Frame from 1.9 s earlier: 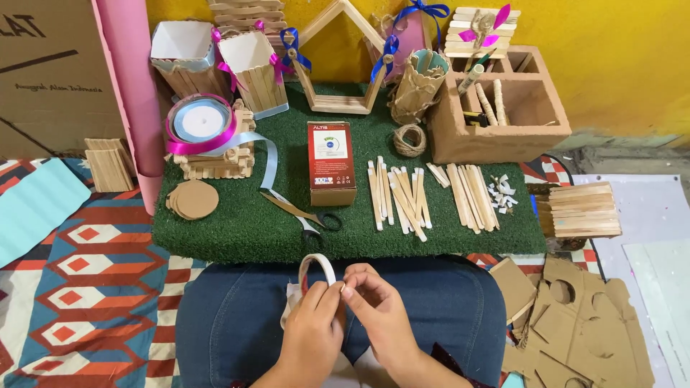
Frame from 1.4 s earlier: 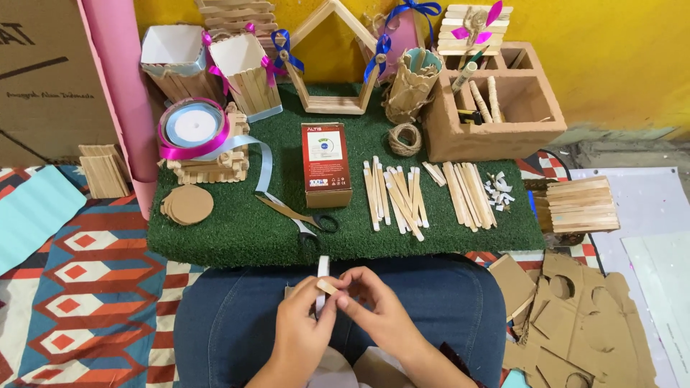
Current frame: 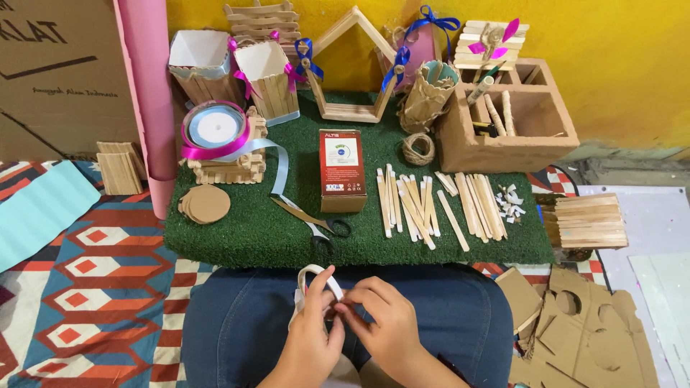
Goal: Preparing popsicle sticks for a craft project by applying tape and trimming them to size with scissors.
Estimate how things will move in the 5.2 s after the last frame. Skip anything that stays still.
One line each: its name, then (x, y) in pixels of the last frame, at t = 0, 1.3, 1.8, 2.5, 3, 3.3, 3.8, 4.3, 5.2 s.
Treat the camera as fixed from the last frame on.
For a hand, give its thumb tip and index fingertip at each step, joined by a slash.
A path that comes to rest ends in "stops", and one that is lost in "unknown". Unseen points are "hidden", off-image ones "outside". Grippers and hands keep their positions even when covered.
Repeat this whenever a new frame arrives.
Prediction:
black-handled scissors: (310, 222) (358, 302) (360, 309) (361, 310) (361, 312) (353, 313) (297, 226) stops
white tape roll: (317, 287) (307, 306) (319, 321) (319, 321) (319, 314) (312, 313) (277, 308) (310, 307) (351, 307)
left hand: (337, 324)/(331, 271) (304, 306)/(309, 280) (320, 321)/(328, 296) (319, 327)/(328, 299) (320, 329)/(330, 302) (311, 332)/(323, 307) (266, 308)/(275, 288) (306, 301)/(307, 271) (346, 309)/(326, 261)
right hand: (341, 308)/(346, 302) (362, 349)/(364, 312) (377, 336)/(377, 321) (371, 356)/(377, 322) (379, 338)/(373, 321) (370, 341)/(367, 316) (320, 241)/(324, 230) (317, 289)/(315, 277) (418, 273)/(419, 270)

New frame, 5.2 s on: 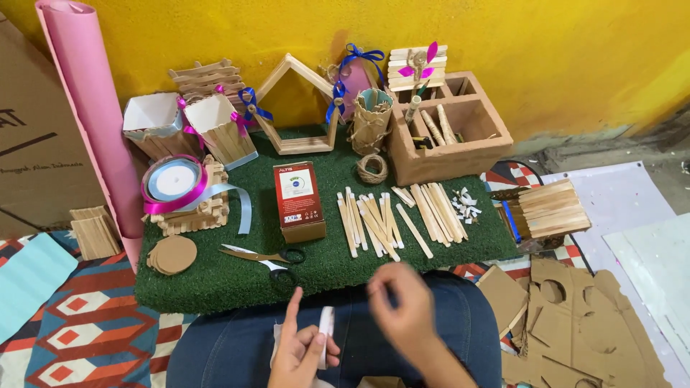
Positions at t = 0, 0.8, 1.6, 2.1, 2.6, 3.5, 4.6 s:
white tape roll: (326, 334) (321, 305) (312, 303) (311, 304) (312, 307) (325, 314) (296, 316)
wooden popsicle stick: (414, 231) (313, 323) (307, 325) (309, 330) (301, 321) (377, 232) hidden
left hand: (320, 337)/(297, 292) (335, 326)/(337, 306) (328, 318)/(333, 305) (329, 321)/(335, 310) (318, 316)/(325, 306) (329, 337)/(323, 294) (308, 345)/(303, 311)
right hand: (375, 289)/(375, 286) (360, 337)/(360, 323) (349, 316)/(349, 316) (348, 316)/(349, 316) (347, 319)/(349, 291) (391, 262)/(393, 257) (310, 332)/(312, 329)

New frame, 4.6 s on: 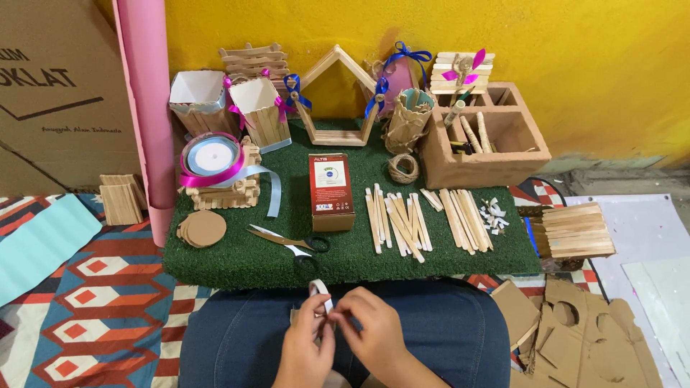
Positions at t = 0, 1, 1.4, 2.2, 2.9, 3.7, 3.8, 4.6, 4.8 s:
black-handled scissors: (289, 244) (331, 283) (350, 310) (358, 320) (358, 322) (315, 255) (302, 249) (296, 253) (296, 253)
white tape roll: (320, 301) (293, 322) (302, 328) (312, 342) (314, 343) (272, 333) (271, 340) (315, 335) (331, 339)
left hand: (327, 331)/(327, 297) (290, 326)/(289, 303) (301, 327)/(301, 300) (314, 344)/(319, 318) (318, 350)/(324, 319) (264, 331)/(264, 298) (263, 327)/(264, 297) (306, 322)/(300, 291) (321, 329)/(319, 298)
right hand: (335, 317)/(338, 314) (357, 304)/(334, 285) (357, 356)/(360, 313) (377, 343)/(372, 320) (376, 347)/(370, 323) (324, 272)/(331, 252) (311, 262)/(314, 248) (317, 292)/(318, 288) (337, 302)/(337, 296)

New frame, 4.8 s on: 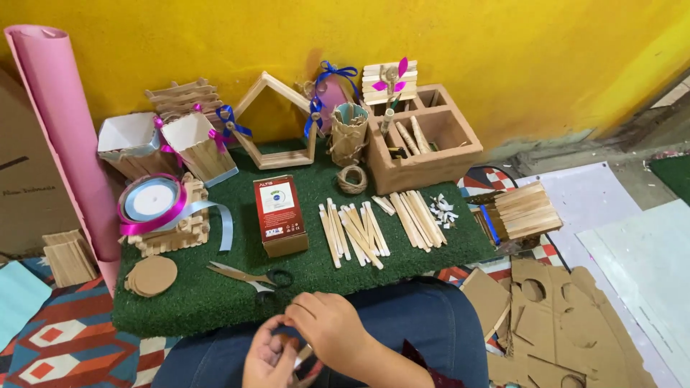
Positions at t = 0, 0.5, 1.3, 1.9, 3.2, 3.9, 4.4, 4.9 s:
white tape roll: (304, 359) (294, 350) (294, 337) (296, 345) (298, 329) (301, 331) (296, 323) (284, 315)
left hand: (292, 350)/(286, 319) (296, 343)/(278, 299) (298, 349)/(299, 320) (297, 347)/(294, 312) (321, 344)/(323, 333) (319, 347)/(322, 341) (320, 338)/(321, 339) (318, 348)/(319, 342)
right hand: (289, 324)/(288, 317) (414, 227)/(421, 217) (410, 241)/(420, 226) (423, 237)/(431, 230) (330, 325)/(323, 321) (339, 330)/(322, 329) (324, 334)/(319, 326) (330, 337)/(325, 331)

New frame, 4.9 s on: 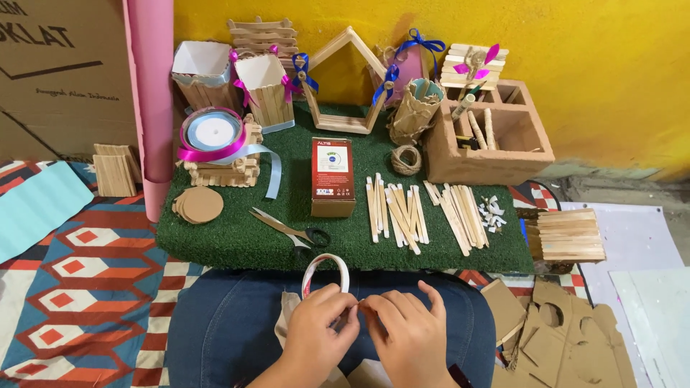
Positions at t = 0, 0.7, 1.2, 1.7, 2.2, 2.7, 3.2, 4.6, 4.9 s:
black-handled scissors: (289, 232) (289, 232) (289, 232) (289, 232) (289, 232) (289, 232) (294, 234) (348, 309) (348, 312)
white tape roll: (326, 278) (339, 288) (328, 285) (332, 294) (309, 284) (304, 287) (290, 300) (305, 296) (314, 301)
wooden popsicle stick: (359, 305) (364, 303) (364, 296) (362, 229) (365, 237) stops
left hand: (353, 318)/(355, 314) (359, 311)/(362, 310) (348, 302)/(344, 269) (335, 322)/(330, 264) (324, 318)/(317, 261) (324, 319)/(313, 266) (293, 312)/(294, 289) (303, 311)/(310, 287) (312, 321)/(320, 296)
right hand: (369, 312)/(367, 304) (371, 305)/(373, 304) (370, 307)/(367, 294) (365, 239)/(368, 237) (328, 302)/(332, 285) (323, 299)/(327, 295) (319, 258)/(321, 249) (350, 354)/(355, 312) (351, 357)/(357, 316)

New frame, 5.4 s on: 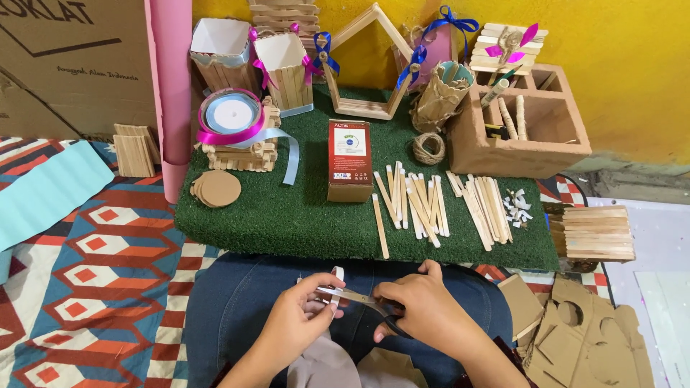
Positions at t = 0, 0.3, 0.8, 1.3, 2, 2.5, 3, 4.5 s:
black-handled scissors: (369, 302) (370, 303) (362, 303) (329, 240) (314, 218) stops
white tape roll: (335, 289) (336, 289) (333, 289) (285, 280) (311, 302) (335, 307) (308, 291) (335, 272)
wooden popsicle stick: (381, 226) (381, 226) (381, 226) (381, 226) (381, 226) (381, 226) (381, 226) (330, 289)
left hand: (330, 314)/(342, 289) (332, 315)/(338, 278) (324, 321)/(336, 294) (275, 291)/(277, 274) (303, 289)/(304, 265) (326, 297)/(325, 260) (305, 281)/(308, 251) (346, 288)/(357, 274)
right hand: (373, 345)/(380, 309) (374, 347)/(383, 313) (385, 330)/(376, 296) (345, 262)/(349, 241) (323, 264)/(322, 262) (336, 262)/(341, 260) (385, 242)/(406, 223) (377, 287)/(376, 286)

